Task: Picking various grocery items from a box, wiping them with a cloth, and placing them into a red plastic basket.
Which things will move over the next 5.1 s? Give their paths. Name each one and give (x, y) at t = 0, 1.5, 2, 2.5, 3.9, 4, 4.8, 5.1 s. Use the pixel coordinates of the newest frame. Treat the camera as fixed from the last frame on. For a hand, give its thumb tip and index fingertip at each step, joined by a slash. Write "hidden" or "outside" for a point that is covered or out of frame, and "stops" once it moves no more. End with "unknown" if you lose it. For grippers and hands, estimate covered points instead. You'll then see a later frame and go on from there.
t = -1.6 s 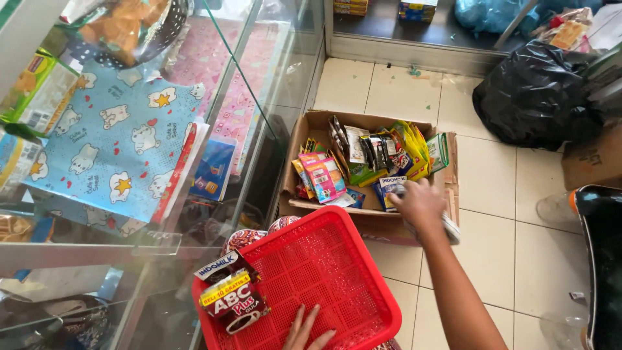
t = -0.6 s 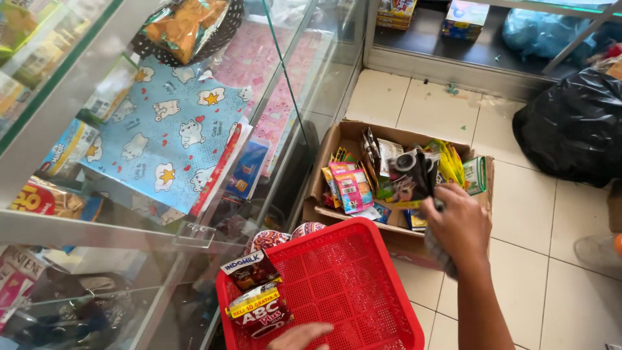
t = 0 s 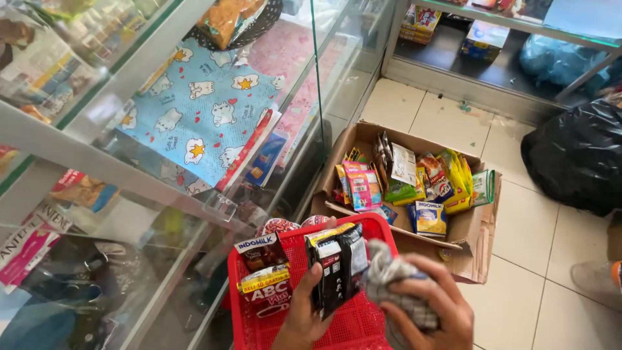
checkered cloth: (400, 290) (393, 258) (383, 289) (414, 288) (401, 275) (397, 276) (395, 227) (364, 252)
black Kapal Api coffee sachets: (338, 267) (355, 291) (354, 268) (364, 285) (342, 264) (346, 265) (355, 252) (353, 217)
left hand: (316, 263)/(333, 230) (329, 277)/(362, 252) (345, 273)/(347, 225) (340, 274)/(343, 256) (315, 249)/(325, 226) (321, 252)/(337, 226) (348, 272)/(350, 230) (336, 269)/(337, 230)
right hand: (382, 302)/(396, 281) (384, 259)/(383, 242) (359, 301)/(378, 262) (393, 282)/(390, 266) (371, 297)/(375, 266) (374, 297)/(371, 274) (380, 241)/(382, 225) (351, 257)/(342, 241)

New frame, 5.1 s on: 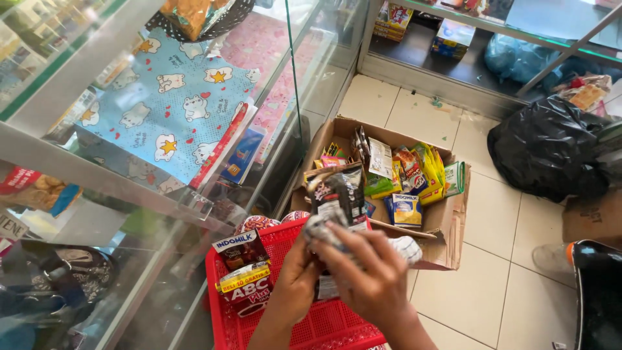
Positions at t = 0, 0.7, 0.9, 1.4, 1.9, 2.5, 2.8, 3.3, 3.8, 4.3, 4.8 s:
checkered cloth: (350, 243) (370, 256) (380, 255) (397, 302) (400, 275) (371, 232) (363, 238) (375, 280) (368, 267) (354, 330) (361, 318)
black Kapal Api coffee sachets: (337, 209) (315, 200) (302, 194) (339, 240) (355, 236) (336, 228) (328, 216) (350, 221) (304, 234) (279, 306) (266, 298)
left hand: (321, 261)/(320, 223) (311, 236)/(293, 194) (295, 227)/(276, 184) (304, 236)/(305, 198) (351, 260)/(348, 230) (328, 247)/(326, 230) (310, 238)/(313, 220) (333, 222)/(299, 205) (299, 230)/(292, 213) (278, 317)/(273, 290) (257, 307)/(254, 290)
right hand: (336, 249)/(328, 233) (363, 269)/(359, 252) (368, 266)/(370, 251) (380, 269)/(377, 263) (388, 232)/(393, 225) (359, 237)/(365, 223) (362, 240)/(363, 227) (359, 244)/(369, 221) (360, 259)/(359, 239) (303, 320)/(296, 286) (281, 309)/(290, 282)

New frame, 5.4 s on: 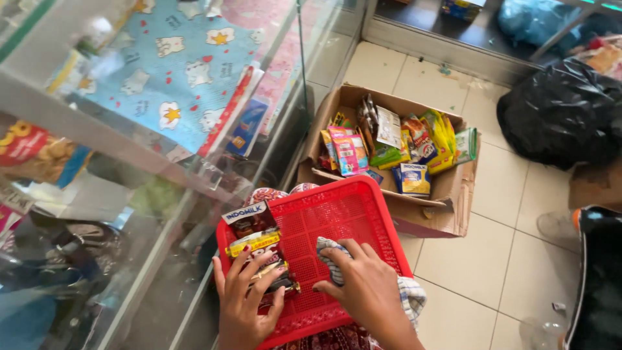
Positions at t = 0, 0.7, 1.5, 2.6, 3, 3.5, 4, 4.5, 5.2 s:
checkered cloth: (403, 295) (372, 299) (377, 295) (374, 297) (386, 292) (397, 270) (460, 208) (472, 211) (430, 238)
black Kapal Api coffee sachets: (272, 277) (273, 273) (273, 261) stops
blue and yellow Indomilk sachets: (413, 180) (413, 180) (413, 180) (413, 180) (413, 180) (413, 180) (412, 175) (412, 176) (382, 199)
left hand: (281, 287)/(277, 268) (284, 285)/(253, 249) (270, 253)/(238, 228) (245, 267)/(236, 238) (262, 261)/(251, 244) (350, 278)/(344, 261) (409, 239)/(412, 221) (395, 217)/(398, 204) (355, 206)/(387, 203)
right hand: (317, 289)/(324, 250) (289, 282)/(302, 261) (296, 270)/(304, 253) (301, 286)/(300, 281) (298, 285)/(308, 260) (363, 257)/(358, 240) (403, 177)/(424, 176) (432, 181)/(439, 178) (401, 240)/(400, 219)

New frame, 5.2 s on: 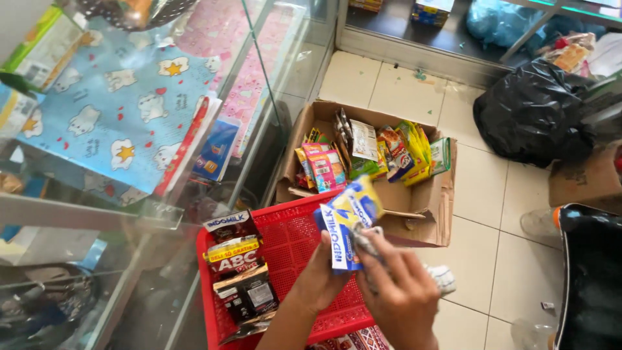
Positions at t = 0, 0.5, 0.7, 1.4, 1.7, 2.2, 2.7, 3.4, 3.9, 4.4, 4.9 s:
checkered cloth: (394, 262) (363, 282) (346, 289) (360, 316) (423, 275) (318, 271) (318, 288) (368, 312) (444, 290) (331, 228) (327, 282)
blue and yellow Indomilk sachets: (348, 222) (333, 225) (325, 228) (311, 227) (318, 252) (322, 240) (310, 233) (347, 245) (369, 294) (327, 246) (299, 235)
left hand: (320, 233)/(356, 224) (293, 240)/(346, 222) (300, 252)/(323, 229) (307, 261)/(303, 230) (276, 253)/(305, 237) (272, 266)/(313, 237) (275, 273)/(314, 249) (244, 315)/(319, 209) (348, 340)/(365, 250) (304, 240)/(318, 219) (267, 235)/(292, 223)
right hand: (366, 266)/(362, 246) (326, 282)/(330, 257) (344, 263)/(342, 246) (352, 290)/(356, 268) (415, 242)/(416, 227) (305, 289)/(312, 259) (322, 293)/(319, 273) (368, 275)/(368, 246) (418, 286)/(401, 266) (335, 243)/(323, 227) (326, 297)/(310, 281)

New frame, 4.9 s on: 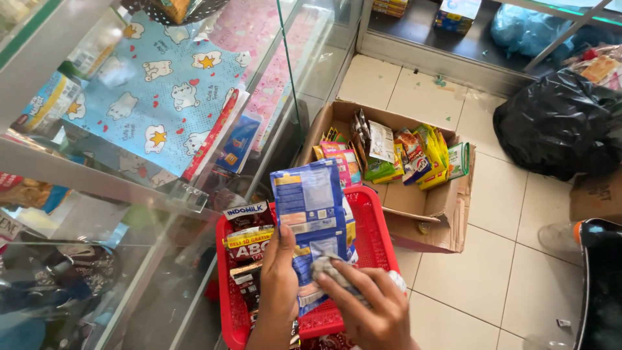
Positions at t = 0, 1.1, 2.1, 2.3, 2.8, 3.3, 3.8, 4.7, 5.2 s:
checkered cloth: (340, 274) (350, 306) (417, 265) (412, 272) (412, 260) (407, 246) (351, 282) (377, 303) (393, 304)
black Kapal Api coffee sachets: (248, 289) (248, 289) (248, 289) (248, 289) (248, 289) (248, 289) (248, 289) (248, 289) (270, 295)
blue and yellow Indomilk sachets: (313, 228) (314, 258) (347, 276) (346, 284) (346, 231) (336, 253) (306, 240) (316, 277) (342, 264)
left hand: (282, 227)/(306, 216) (286, 236)/(300, 192) (340, 283)/(334, 224) (340, 279)/(331, 219) (295, 231)/(326, 215) (334, 279)/(334, 241) (299, 262)/(296, 236) (315, 293)/(307, 256) outside/(282, 333)
right hand: (338, 289)/(324, 272) (347, 342)/(335, 313) (370, 263)/(370, 246) (369, 275)/(383, 255) (362, 280)/(389, 270) (369, 251)/(394, 231) (345, 233)/(340, 217) (333, 294)/(322, 253) (368, 275)/(366, 248)

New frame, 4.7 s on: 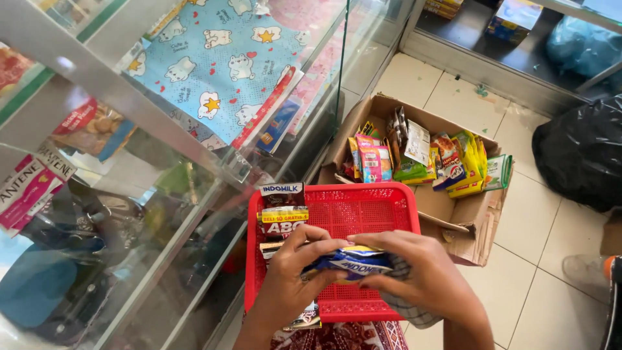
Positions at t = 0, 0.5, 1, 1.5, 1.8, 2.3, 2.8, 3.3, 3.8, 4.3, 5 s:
checkered cloth: (410, 297) (421, 302) (418, 306) (381, 302) (377, 306) (389, 310) (449, 259) (437, 167) (410, 161) (469, 175) (545, 242)
black Kapal Api coffee sachets: (272, 255) (290, 277) (292, 265) (289, 259) (288, 256) (272, 251) stops
blue and yellow Indomilk sachets: (352, 262) (374, 255) (339, 294) (287, 295) (285, 292) (294, 278) (277, 284) stops
brown and white sachet strip: (398, 129) (398, 129) (398, 129) (398, 129) (398, 129) (398, 129) (398, 129) (396, 123) (401, 130) (445, 117) (469, 234)
left hand: (347, 279)/(342, 242) outside/(299, 316) (284, 271)/(287, 257) (269, 259)/(274, 249) (272, 260)/(276, 243) (308, 263)/(290, 231) (384, 255)/(370, 207) (386, 268)/(380, 225) (383, 274)/(381, 238) (364, 236)/(345, 196) (396, 229)/(386, 205)
right hand: (365, 282)/(357, 241) (397, 270)/(397, 244) (358, 299)/(353, 275) (296, 302)/(298, 277) (293, 297)/(304, 268) (307, 309)/(314, 253) (441, 226)/(439, 212) (391, 134)/(404, 136) (403, 140)/(411, 139) (457, 140)/(458, 130) (517, 273)/(516, 258)

